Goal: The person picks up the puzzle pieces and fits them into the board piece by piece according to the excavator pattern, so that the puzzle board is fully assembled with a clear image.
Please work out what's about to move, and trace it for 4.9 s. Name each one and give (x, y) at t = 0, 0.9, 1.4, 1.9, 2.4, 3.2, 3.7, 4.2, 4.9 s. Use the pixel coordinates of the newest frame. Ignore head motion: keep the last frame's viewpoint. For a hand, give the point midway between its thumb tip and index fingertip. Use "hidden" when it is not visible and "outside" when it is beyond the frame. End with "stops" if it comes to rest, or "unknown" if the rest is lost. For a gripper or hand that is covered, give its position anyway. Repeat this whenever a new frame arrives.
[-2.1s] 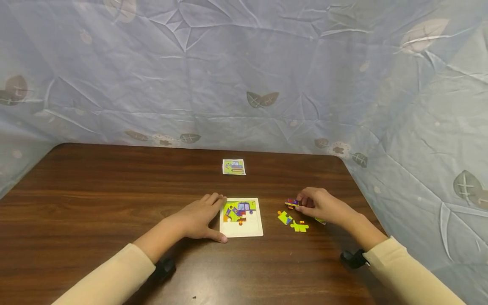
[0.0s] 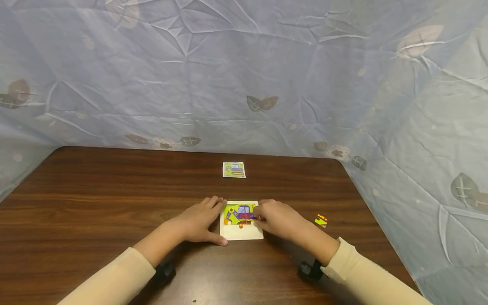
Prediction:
right hand: (256, 224) (251, 219) (251, 223) (251, 222) (250, 221) (279, 212) (283, 219) stops

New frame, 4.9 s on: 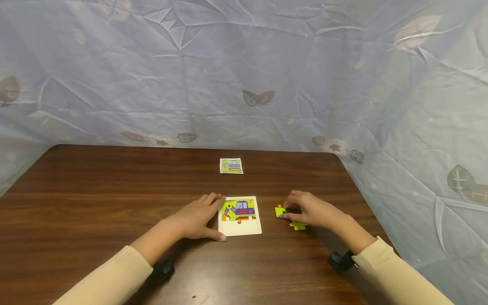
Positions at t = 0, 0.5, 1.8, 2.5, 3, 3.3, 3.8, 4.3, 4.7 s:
green puzzle piece with blue corner: (281, 213) (255, 224) (228, 227) stops
right hand: (282, 215) (257, 224) (230, 227) (230, 231) (231, 230) (230, 230) (252, 223) (295, 226) (300, 227)

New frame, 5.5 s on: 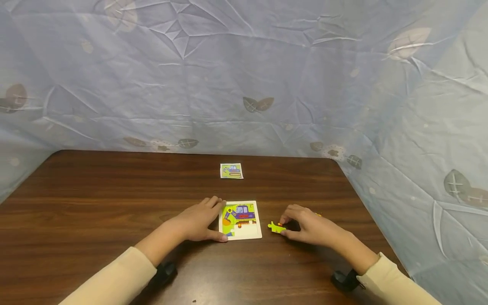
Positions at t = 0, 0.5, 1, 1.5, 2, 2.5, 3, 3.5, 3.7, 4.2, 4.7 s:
green puzzle piece with orange tip: (278, 228) (258, 229) (244, 230) stops
right hand: (280, 229) (260, 229) (248, 231) (243, 230) (243, 230) (242, 231) (242, 231) (271, 220) (292, 218) (319, 222) (320, 222)

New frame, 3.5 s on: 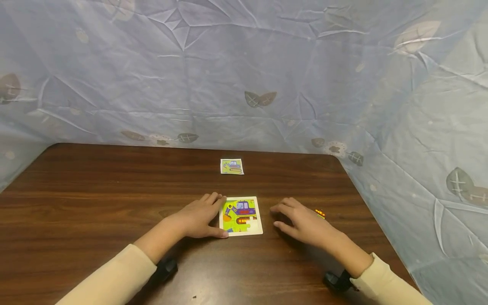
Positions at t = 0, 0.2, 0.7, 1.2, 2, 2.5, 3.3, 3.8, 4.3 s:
green puzzle piece with orange track stripe: (320, 214) (320, 214) (320, 214) (320, 216) (303, 219) (279, 225) (256, 225) stops
right hand: (272, 217) (293, 215) (319, 219) (321, 219) (305, 222) (282, 226) (257, 227) stops

